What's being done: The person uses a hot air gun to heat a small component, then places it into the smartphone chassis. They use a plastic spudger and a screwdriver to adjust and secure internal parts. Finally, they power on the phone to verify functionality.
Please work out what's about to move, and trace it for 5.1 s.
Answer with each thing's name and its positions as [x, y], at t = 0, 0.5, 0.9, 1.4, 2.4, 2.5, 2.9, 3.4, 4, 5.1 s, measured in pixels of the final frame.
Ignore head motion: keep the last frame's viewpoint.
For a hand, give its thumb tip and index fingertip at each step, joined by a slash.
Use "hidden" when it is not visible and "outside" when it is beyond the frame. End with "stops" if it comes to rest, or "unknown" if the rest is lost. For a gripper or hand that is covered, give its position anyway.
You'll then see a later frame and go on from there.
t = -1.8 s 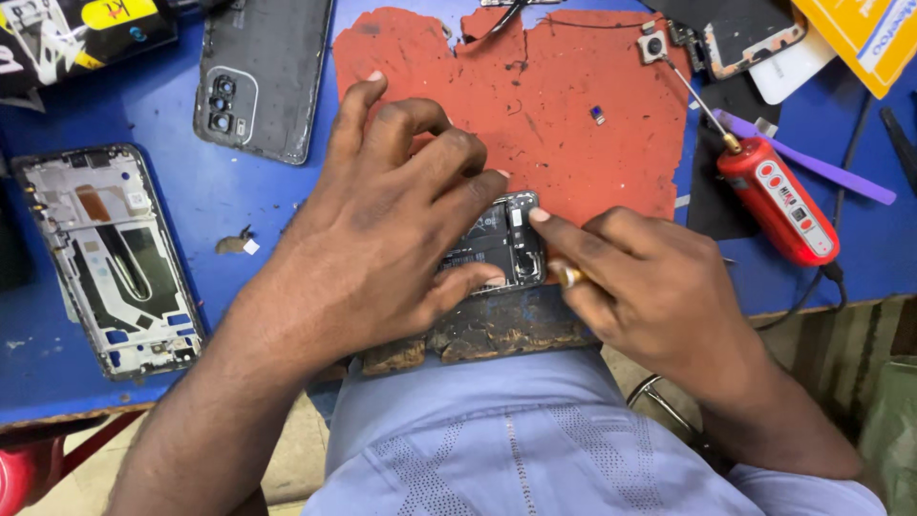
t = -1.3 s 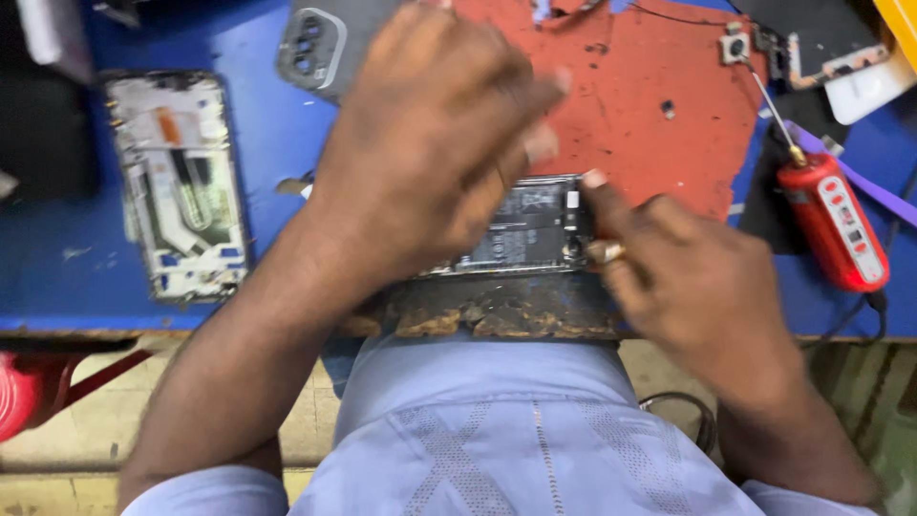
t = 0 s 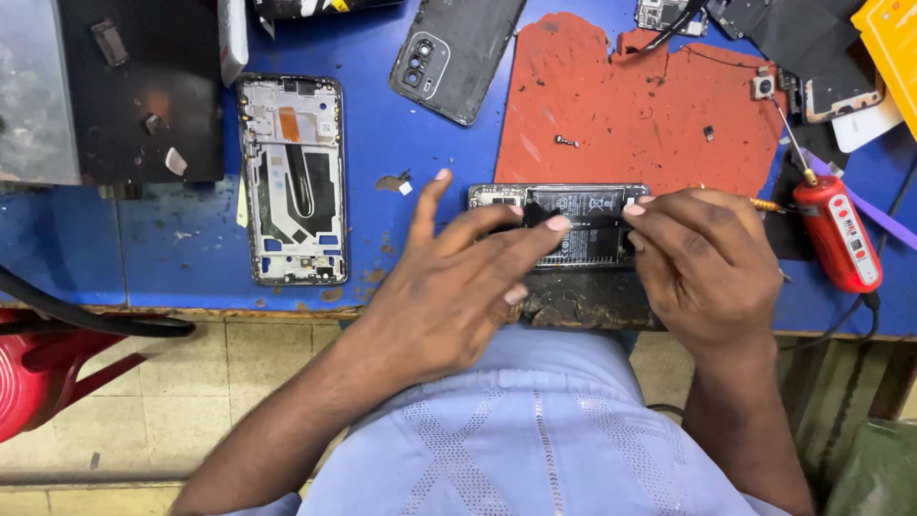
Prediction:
opened smartphone with Meetoo screen film: [559, 225] [567, 223] [566, 244] [617, 230] [702, 115] [684, 114] [679, 99] [696, 91] [690, 91] [680, 100]
left hand: [518, 289]/[553, 216] [523, 298]/[577, 213] [524, 285]/[585, 205] [579, 235]/[558, 28] [720, 58]/outside [700, 60]/outside [684, 64]/[674, 2] [689, 60]/outside [685, 56]/outside [685, 68]/[677, 10]
right hand: [638, 221]/[637, 208] [572, 281]/[581, 230] [577, 278]/[581, 226] [627, 230]/[637, 198] [707, 151]/[778, 75] [695, 146]/[760, 69] [687, 143]/[746, 72] [693, 138]/[746, 66] [688, 138]/[749, 62] [684, 143]/[742, 72]

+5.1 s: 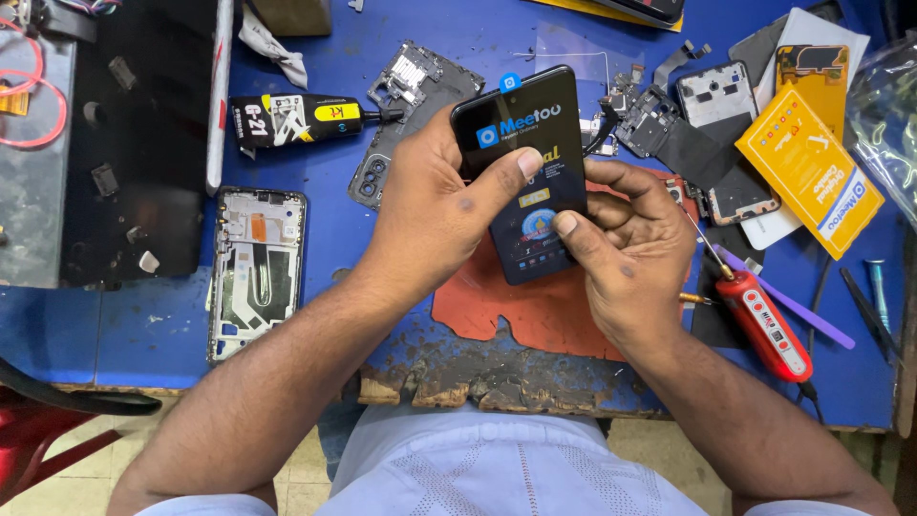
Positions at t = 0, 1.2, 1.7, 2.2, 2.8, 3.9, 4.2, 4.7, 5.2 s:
opened smartphone with Meetoo screen film: [524, 175] [525, 171] [521, 171] [521, 172] [520, 174] [598, 189] [602, 190] [598, 186] [579, 199]
left hand: [532, 160]/[522, 130] [532, 159]/[523, 123] [530, 160]/[520, 126] [528, 160]/[520, 128] [529, 162]/[520, 129] [550, 217]/[565, 169] [554, 222]/[549, 192] [571, 229]/[558, 212] [543, 209]/[535, 186]
right hand: [564, 219]/[586, 168] [563, 220]/[589, 168] [561, 220]/[587, 167] [560, 221]/[585, 170] [559, 222]/[583, 170] [618, 210]/[645, 218] [608, 216]/[633, 225] [602, 217]/[615, 223] [593, 197]/[609, 185]

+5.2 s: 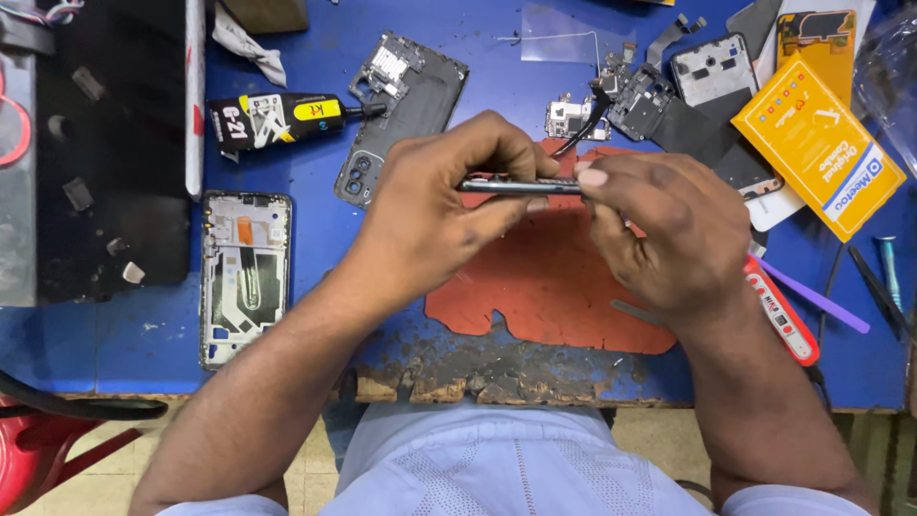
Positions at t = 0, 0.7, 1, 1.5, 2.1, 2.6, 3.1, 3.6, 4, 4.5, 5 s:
opened smartphone with Meetoo screen film: [573, 186] [553, 184] stops
left hand: [536, 198]/[526, 174] [532, 190]/[509, 178] stops
right hand: [589, 183]/[602, 171] [578, 193]/[575, 172] [574, 192]/[571, 177] [576, 191]/[570, 174] stops

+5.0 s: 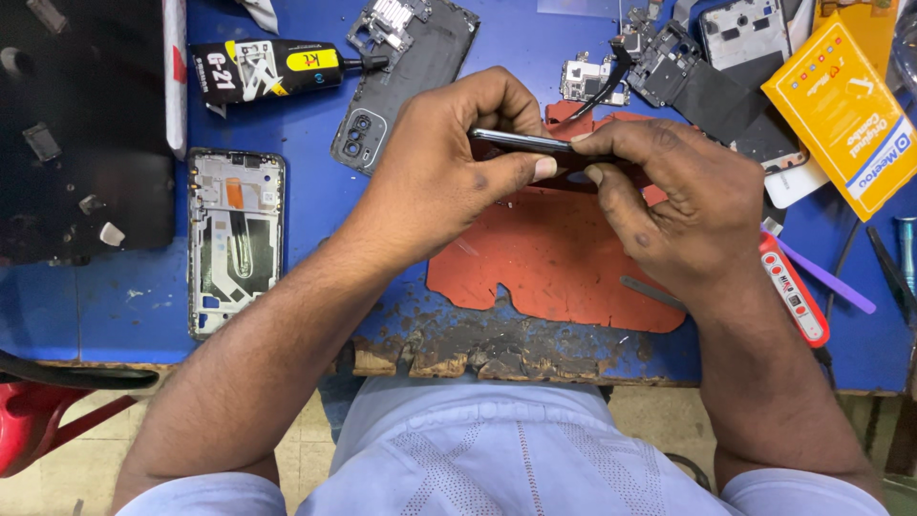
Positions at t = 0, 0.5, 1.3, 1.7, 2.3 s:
opened smartphone with Meetoo screen film: [573, 159] [576, 161] [586, 153] [610, 143] [614, 142]
left hand: [549, 163]/[527, 146] [551, 166]/[529, 149] [550, 160]/[529, 140] [561, 175]/[551, 96] [534, 120]/[542, 40]
right hand: [595, 164]/[592, 144] [601, 170]/[597, 146] [594, 167]/[604, 119] [640, 127]/[642, 124] [650, 142]/[636, 140]

